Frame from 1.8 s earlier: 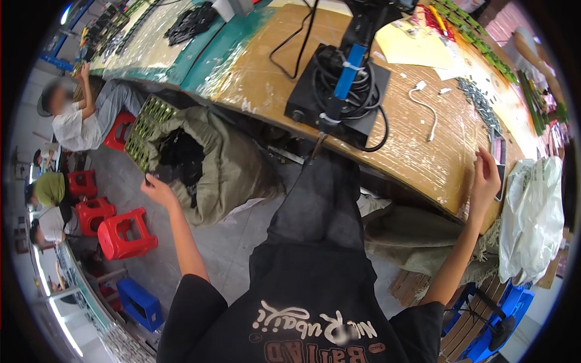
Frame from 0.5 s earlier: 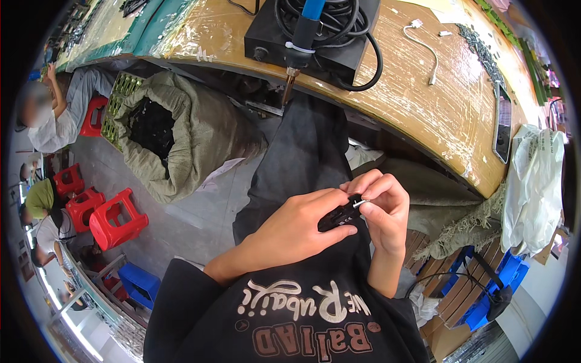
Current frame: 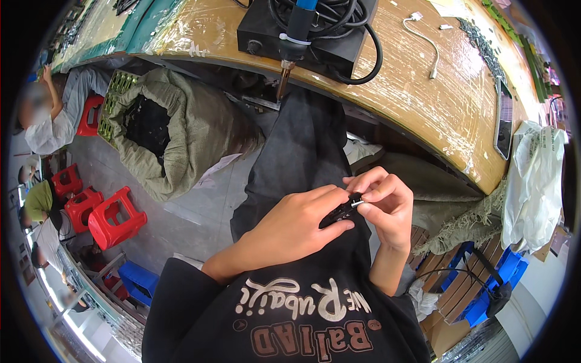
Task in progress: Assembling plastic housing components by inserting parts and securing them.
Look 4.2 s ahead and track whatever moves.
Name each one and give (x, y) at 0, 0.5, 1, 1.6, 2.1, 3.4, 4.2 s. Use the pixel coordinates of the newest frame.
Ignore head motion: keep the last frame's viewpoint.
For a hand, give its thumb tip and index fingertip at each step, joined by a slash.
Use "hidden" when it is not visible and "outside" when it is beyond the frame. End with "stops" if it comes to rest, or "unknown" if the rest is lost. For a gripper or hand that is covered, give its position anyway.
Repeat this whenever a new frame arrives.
black plastic toy car chassis: (338, 213) (337, 214) (336, 215) (282, 218) (283, 168) (288, 160) (286, 157)
small silver insert: (357, 202) (359, 203) (357, 203) (320, 202) (280, 115) hidden hidden
right hand: (359, 207)/(369, 202) (359, 207)/(370, 200) (357, 206)/(368, 199) (324, 207)/(343, 201) (306, 197)/(308, 161) (310, 195)/(311, 157) unknown

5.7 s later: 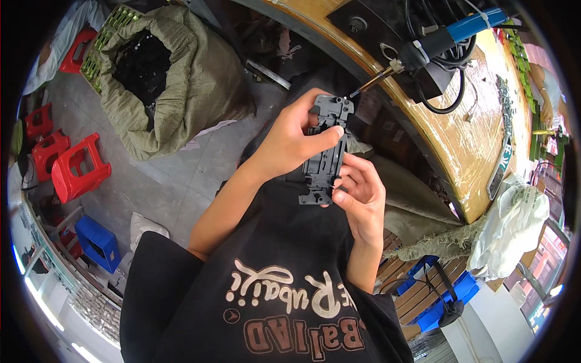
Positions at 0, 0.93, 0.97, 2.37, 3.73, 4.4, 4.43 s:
black plastic toy car chassis: (326, 152) (424, 226) (426, 229) hidden hidden hidden hidden
small silver insert: hidden hidden hidden hidden (381, 231) (376, 217) (376, 218)
left hand: (339, 132)/(337, 112) (181, 74)/(183, 65) (162, 72)/(163, 66) (138, 56)/(133, 65) (365, 208)/(371, 237) (367, 195)/(375, 212) (367, 194)/(375, 209)

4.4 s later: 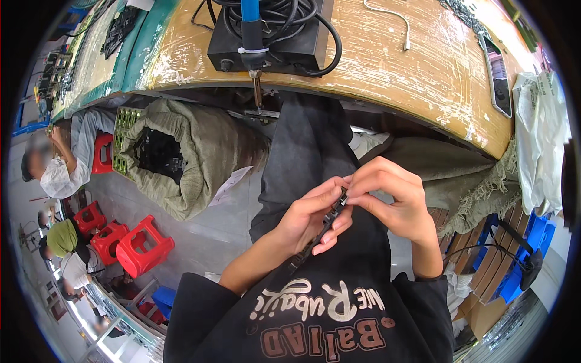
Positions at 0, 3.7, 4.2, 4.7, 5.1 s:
black plastic toy car chassis: (320, 231) (272, 160) (275, 158) (276, 163) (282, 161)
left hand: (334, 182)/(353, 193) (256, 125)/(255, 120) (257, 124)/(257, 119) (258, 131)/(258, 125) (269, 131)/(267, 126)
right hand: (354, 199)/(356, 193) (304, 194)/(296, 179) (306, 192)/(298, 178) (307, 199)/(299, 184) (311, 196)/(306, 181)

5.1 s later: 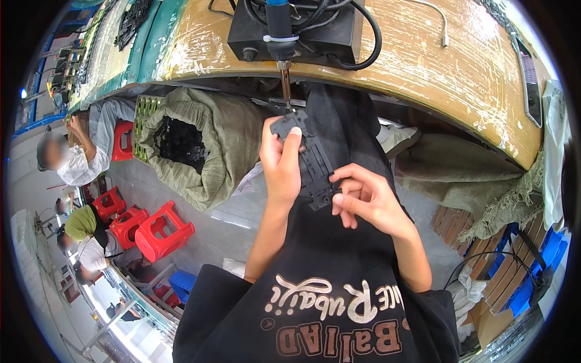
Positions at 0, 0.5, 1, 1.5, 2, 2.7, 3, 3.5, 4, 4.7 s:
black plastic toy car chassis: (310, 161) (353, 185) (506, 228) hidden hidden hidden hidden hidden hidden hidden
black plastic toy car chassis: hidden hidden hidden hidden hidden (176, 164) (187, 172) (366, 205) (402, 176) (352, 161)
small silver insert: hidden hidden hidden hidden hidden hidden hidden hidden (478, 29) (427, 205)
left hand: (296, 128)/(294, 122) (342, 165)/(341, 148) (197, 152)/(188, 148) (209, 152)/(201, 143) (206, 161)/(202, 154) (178, 175)/(170, 171) (188, 175)/(188, 169) (368, 236)/(387, 195) (403, 193)/(412, 177) (393, 194)/(384, 154)
right hand: (338, 198)/(333, 182) (361, 207)/(362, 195) (498, 227)/(501, 230) (500, 234)/(506, 223) unknown

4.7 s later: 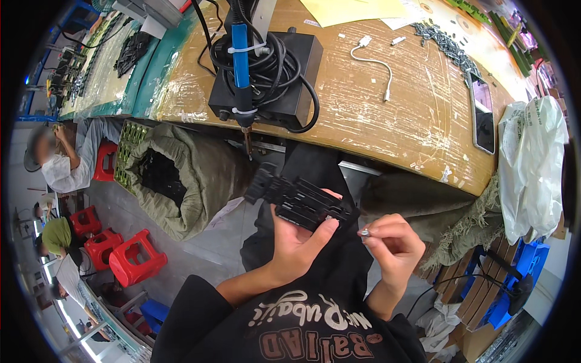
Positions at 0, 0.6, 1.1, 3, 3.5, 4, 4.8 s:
black plastic toy car chassis: (298, 200) (285, 224) (283, 230) (272, 200) (270, 197) stops
small silver insert: (364, 233) (345, 228) (341, 232) hidden hidden hidden hidden
left hand: (332, 224)/(324, 193) (325, 238)/(317, 215) (319, 245)/(293, 218) unknown
right hand: (364, 239)/(373, 230) (347, 237)/(356, 228) (344, 239)/(352, 231) (294, 222)/(292, 205) (293, 219)/(291, 202) stops

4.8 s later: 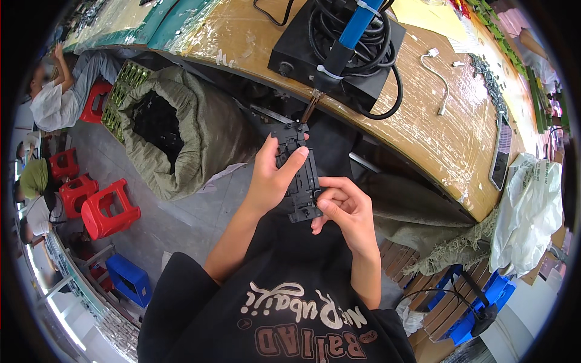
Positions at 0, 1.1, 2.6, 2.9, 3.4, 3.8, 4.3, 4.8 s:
black plastic toy car chassis: (299, 174) (314, 192) (304, 174) (405, 219) (458, 266) hidden hidden hidden
black plastic toy car chassis: hidden hidden hidden hidden hidden hidden (167, 171) (302, 227)
left hand: (303, 151)/(302, 138) (321, 178)/(314, 149) (290, 150)/(284, 125) (170, 132)/(164, 122) (177, 140)/(171, 135) (150, 122)/(146, 125) (139, 134)/(152, 132) (296, 191)/(314, 204)
right hand: (321, 202)/(319, 183) (324, 220)/(331, 202) (326, 206)/(329, 187) (403, 236)/(410, 229) (448, 261)/(450, 263) (443, 248)/(449, 247) (495, 117)/(502, 108) (488, 92)/(487, 89)

